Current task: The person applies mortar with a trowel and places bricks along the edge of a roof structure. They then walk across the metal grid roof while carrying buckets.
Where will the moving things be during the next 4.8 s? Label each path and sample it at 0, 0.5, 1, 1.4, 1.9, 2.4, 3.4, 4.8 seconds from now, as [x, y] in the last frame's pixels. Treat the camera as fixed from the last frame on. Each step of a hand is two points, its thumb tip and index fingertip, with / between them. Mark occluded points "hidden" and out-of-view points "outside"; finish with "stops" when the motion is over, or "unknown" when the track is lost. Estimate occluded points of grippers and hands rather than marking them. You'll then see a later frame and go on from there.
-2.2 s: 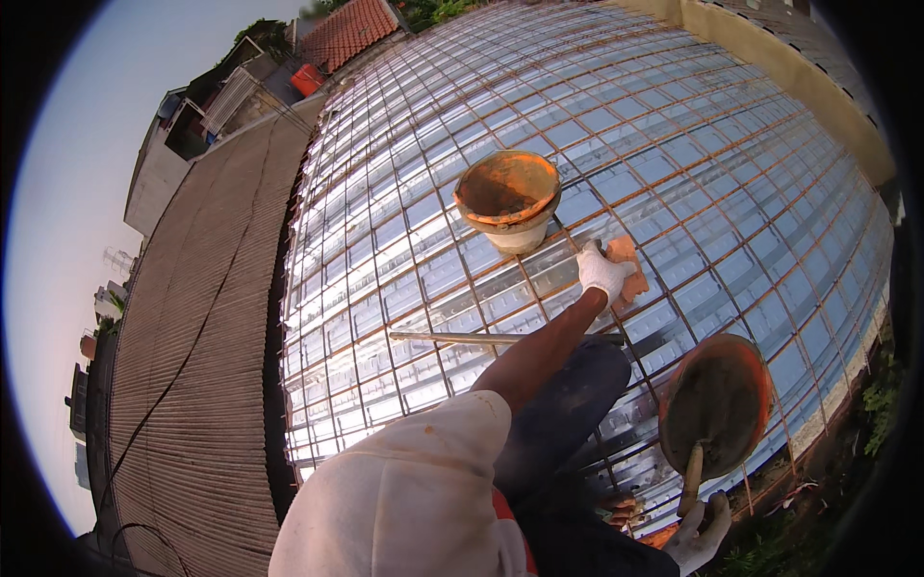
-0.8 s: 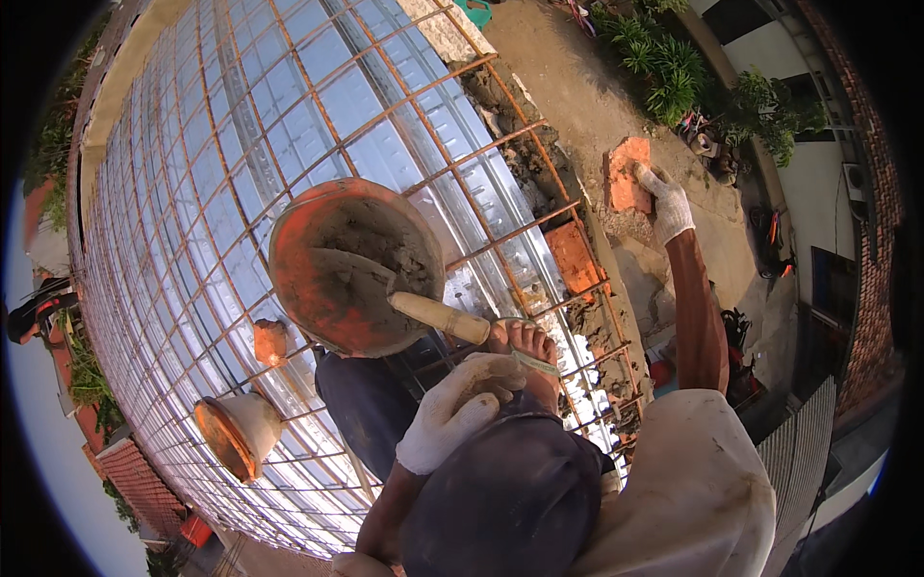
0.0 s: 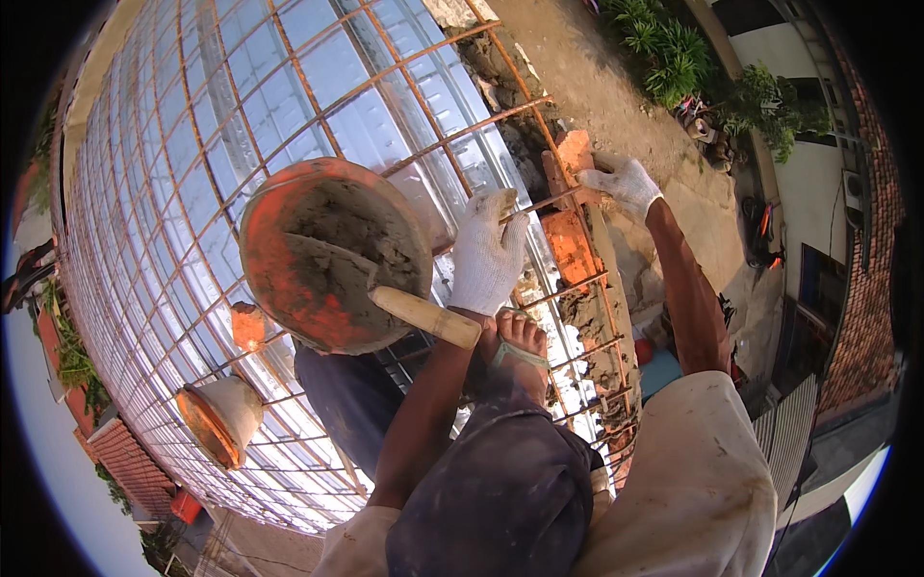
orange brick piece: [569, 167] [567, 170] [562, 170] [550, 172] [547, 173] [548, 171] [540, 171] [540, 171]
left hand: [520, 215]/[508, 194] [542, 172]/[539, 147] [541, 170]/[538, 156] [529, 171]/[528, 155] [530, 177]/[528, 153] [531, 177]/[526, 152] [531, 236]/[521, 201] [272, 324]/[229, 315]
right hand: [580, 176]/[582, 162] [580, 171]/[586, 149] [573, 169]/[572, 156] [566, 173]/[566, 158] [569, 171]/[561, 156] [559, 172]/[566, 161] [573, 167]/[577, 158] [548, 214]/[559, 174]

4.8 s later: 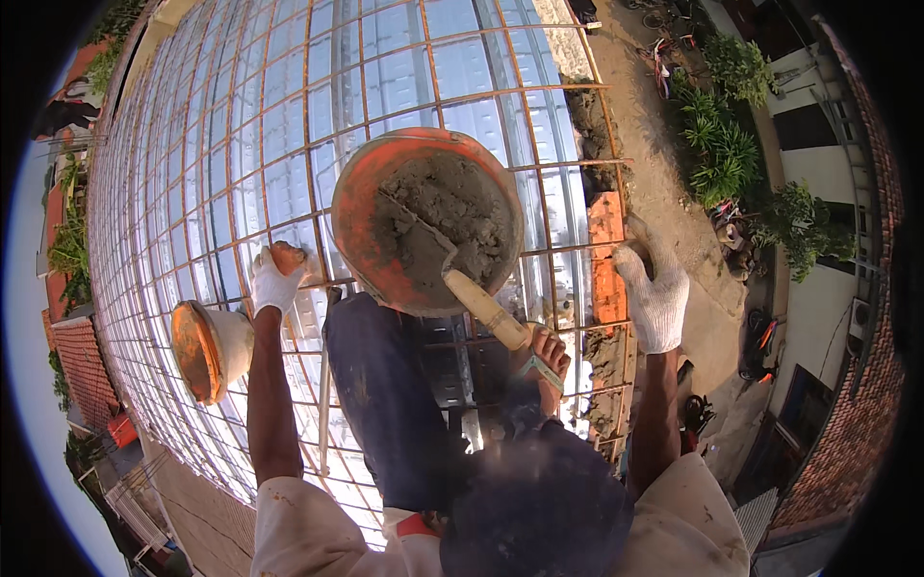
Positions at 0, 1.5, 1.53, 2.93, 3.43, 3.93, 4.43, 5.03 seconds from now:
small brownish brick chunk: [287, 258] [623, 239] [629, 233] [606, 169] [599, 175] stops
left hand: [303, 271]/[262, 246] [610, 242]/[595, 207] [590, 227]/[574, 191] [574, 146]/[589, 132] [583, 153]/[582, 150] [583, 154]/[583, 147] stops
right hand: [618, 252]/[633, 225] [635, 260]/[617, 219] [653, 244]/[633, 209] [616, 173]/[622, 169] stops

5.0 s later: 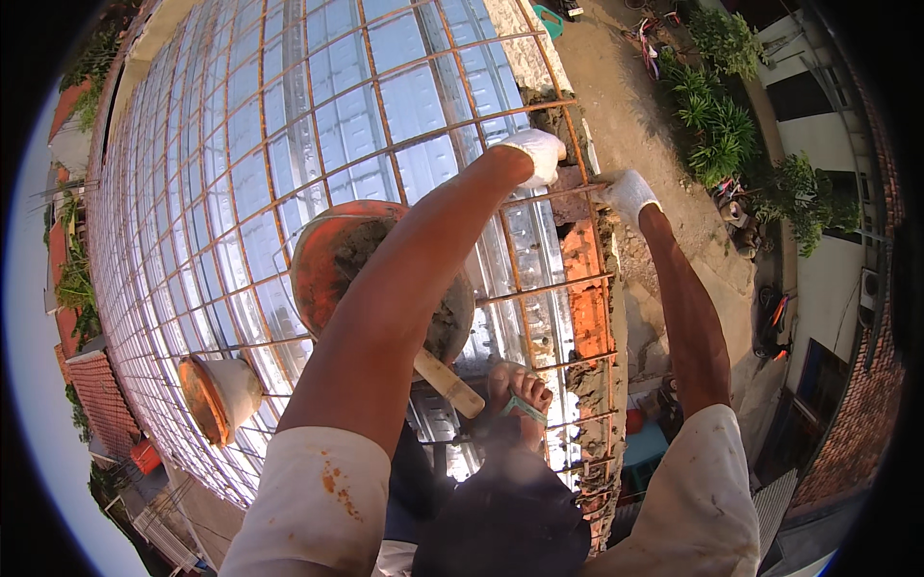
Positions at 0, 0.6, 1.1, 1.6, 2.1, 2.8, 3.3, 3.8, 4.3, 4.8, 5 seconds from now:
orange mortar bucket: [377, 284] [395, 277] [438, 272] [447, 283] [466, 294] [455, 285] [461, 285] [456, 291] [462, 301] [447, 300] [439, 297]
wooden-handled trowel: [424, 361] [424, 361] [458, 310] [487, 301] [538, 353] [505, 350] [500, 344] [497, 349] [531, 356] [485, 369] [547, 352]
left hand: [546, 176]/[553, 161] [291, 249]/[276, 236] [327, 245]/[338, 232] [335, 260]/[346, 260] [374, 267]/[375, 257] [359, 283]/[351, 256] [364, 277]/[354, 248] [357, 287]/[354, 264] [355, 297]/[365, 285] [341, 290]/[353, 281] [335, 284]/[346, 275]
right hand: [593, 192]/[594, 179] [453, 370]/[463, 317] [474, 330]/[492, 297] [539, 331]/[546, 310] [575, 363]/[584, 351] [540, 349]/[530, 365] [532, 358]/[547, 344] [514, 356]/[532, 346] [548, 375]/[565, 365] [499, 393]/[510, 377] [559, 383]/[563, 364]

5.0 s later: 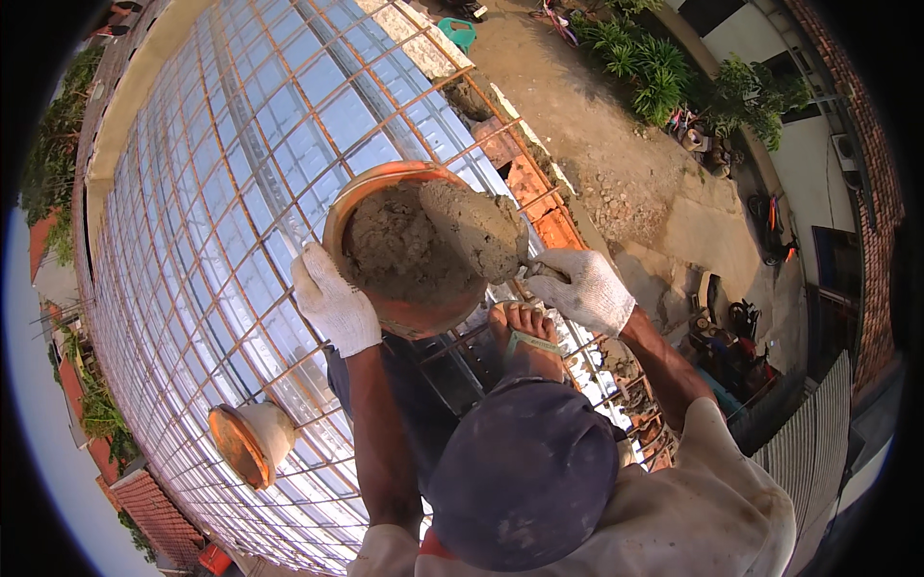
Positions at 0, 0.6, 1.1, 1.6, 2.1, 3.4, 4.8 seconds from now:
orange mortar bucket: [407, 250] [408, 249] [408, 244] [400, 246] [404, 245] [409, 230] [413, 240]
wooden-handled trowel: [513, 257] [584, 194] [596, 219] [624, 243] [554, 156] [620, 267] [488, 198]
left hand: [313, 248]/[323, 250] [319, 248]/[320, 252] [304, 242]/[317, 247] [295, 241]/[310, 250] [302, 243]/[317, 252] [326, 249]/[318, 226] [348, 239]/[336, 212]
right hand: [538, 284]/[538, 270] [589, 225]/[595, 219] [607, 209]/[613, 230] [633, 239]/[632, 260] [556, 151]/[558, 171] [634, 288]/[637, 291] [533, 228]/[538, 216]

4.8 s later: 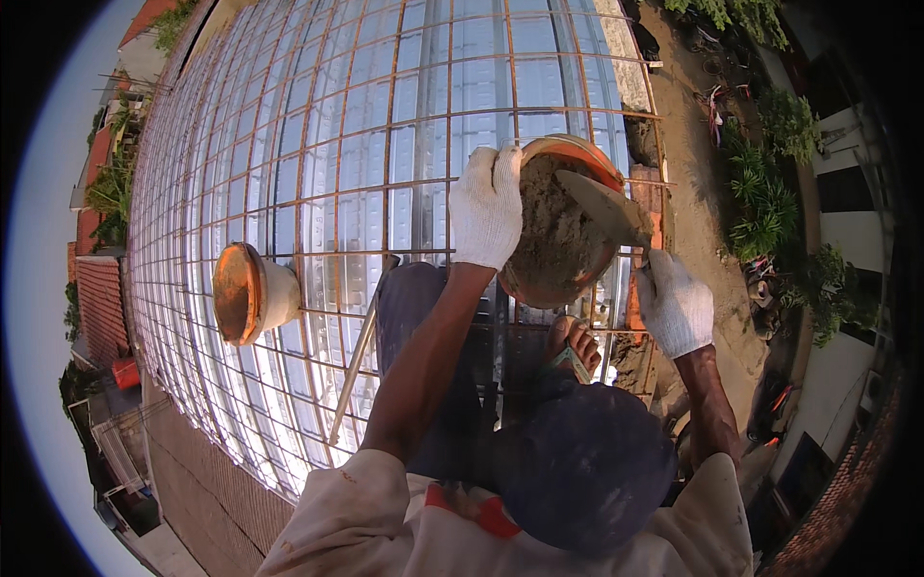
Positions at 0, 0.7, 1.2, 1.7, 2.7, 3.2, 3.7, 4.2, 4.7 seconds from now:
orange mortar bucket: [557, 221] [562, 235] [555, 233] [560, 237] [531, 220] stops
wooden-handled trowel: [628, 231] [591, 274] [593, 278] [572, 291] [717, 202] [703, 226] [670, 205] [674, 284] [671, 238]
left hand: [502, 181]/[510, 152] [513, 188]/[512, 186] [495, 202]/[500, 178] [506, 194]/[502, 186] [457, 174]/[453, 180] [457, 171]/[456, 181] [449, 179]/[446, 186] [449, 168]/[453, 184] [452, 175]/[451, 184]
right hand: [646, 278]/[656, 271] [597, 303]/[608, 302] [598, 300]/[609, 294] [585, 309]/[596, 302] [706, 229]/[707, 231] [709, 230]/[699, 240] [682, 210]/[681, 236] [692, 288]/[687, 304] [675, 243]/[679, 263]

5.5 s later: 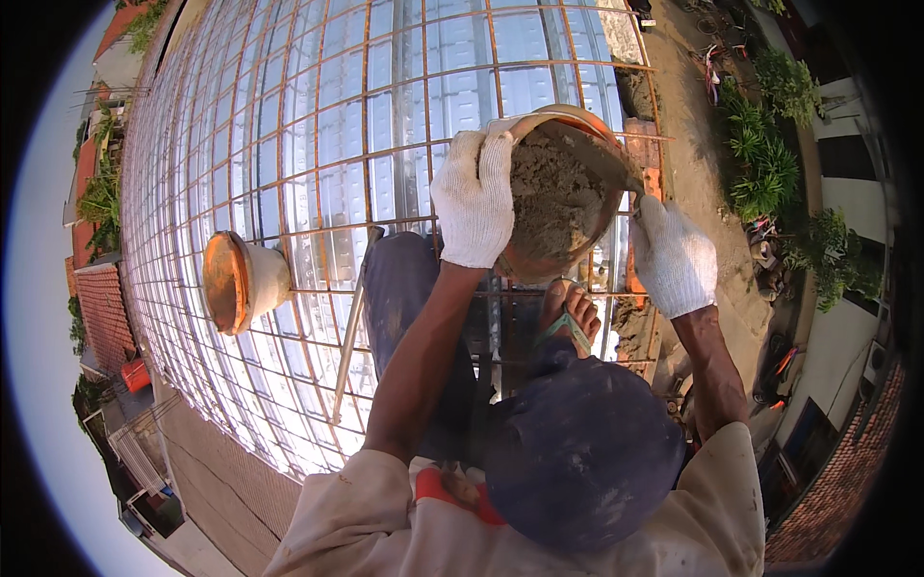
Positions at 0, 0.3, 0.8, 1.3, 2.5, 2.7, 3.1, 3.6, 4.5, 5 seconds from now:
orange mortar bucket: [557, 192] [543, 191] [546, 190] [526, 185] [526, 181] [527, 180] [526, 179] [529, 180] [544, 191] [538, 190]
wooden-handled trowel: [628, 183] [595, 225] [578, 259] [610, 255] [667, 195] [676, 178] [668, 212] [671, 210] [577, 242] [587, 225]
left hand: [490, 165]/[498, 133] [472, 157]/[477, 129] [480, 137]/[473, 137] [447, 135]/[448, 144] [431, 135]/[435, 149] [433, 131]/[435, 146] [436, 134]/[433, 144] [437, 129]/[441, 143] [479, 151]/[473, 135] [461, 139]/[463, 148]
right hand: [639, 235]/[646, 222] [629, 270]/[631, 255] [603, 291]/[614, 283] [635, 289]/[625, 288] [685, 206]/[693, 207] [690, 192]/[698, 196] [686, 221]/[696, 223] [691, 223]/[698, 227] [598, 276]/[603, 266] [603, 257]/[615, 246]

